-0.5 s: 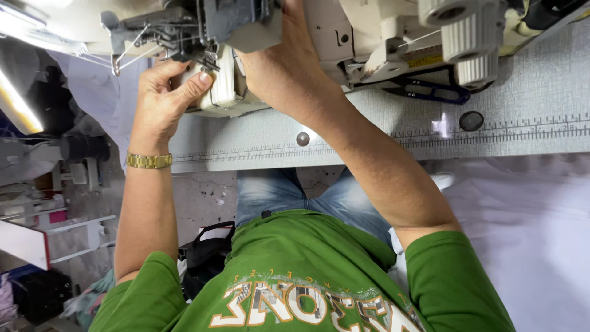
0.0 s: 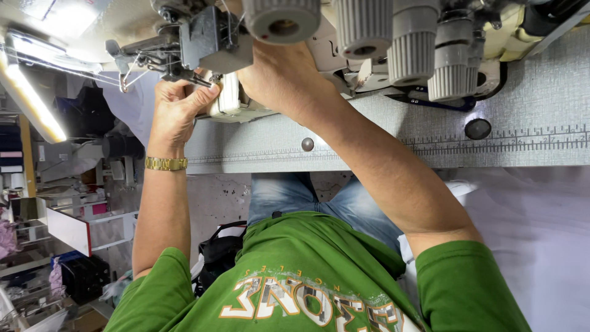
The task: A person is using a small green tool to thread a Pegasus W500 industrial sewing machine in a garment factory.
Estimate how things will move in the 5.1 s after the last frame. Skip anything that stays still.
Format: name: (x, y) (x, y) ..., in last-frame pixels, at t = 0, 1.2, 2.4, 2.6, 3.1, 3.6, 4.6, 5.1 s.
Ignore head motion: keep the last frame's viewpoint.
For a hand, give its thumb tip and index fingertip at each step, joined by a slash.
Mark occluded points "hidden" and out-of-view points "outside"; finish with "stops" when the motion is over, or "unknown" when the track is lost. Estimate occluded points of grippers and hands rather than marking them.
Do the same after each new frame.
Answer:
left hand: (219, 93)/(214, 89) (218, 94)/(210, 90) (218, 93)/(212, 69) stops
right hand: (250, 56)/(239, 59) (239, 56)/(230, 63) (236, 57)/(213, 31) (248, 53)/(247, 61) (259, 52)/(255, 69) (256, 54)/(256, 69) (243, 54)/(246, 66) (232, 41)/(220, 43)

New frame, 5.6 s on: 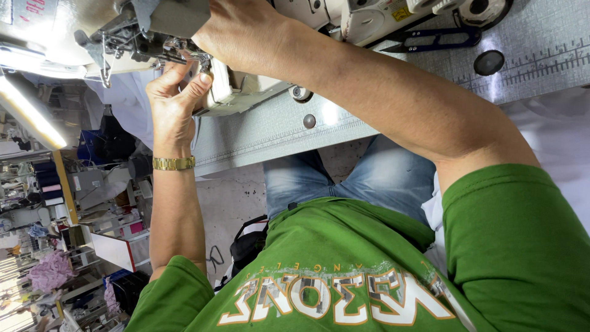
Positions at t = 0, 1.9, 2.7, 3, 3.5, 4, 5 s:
small green-handled tool: hidden hidden (159, 114) (164, 83) (173, 73) (171, 70) (175, 68)
left hand: (211, 81)/(198, 59) (203, 87)/(192, 75) (163, 124)/(165, 119) (172, 91)/(168, 107) (179, 81)/(183, 90) (179, 77)/(182, 88) (182, 69)/(174, 74)

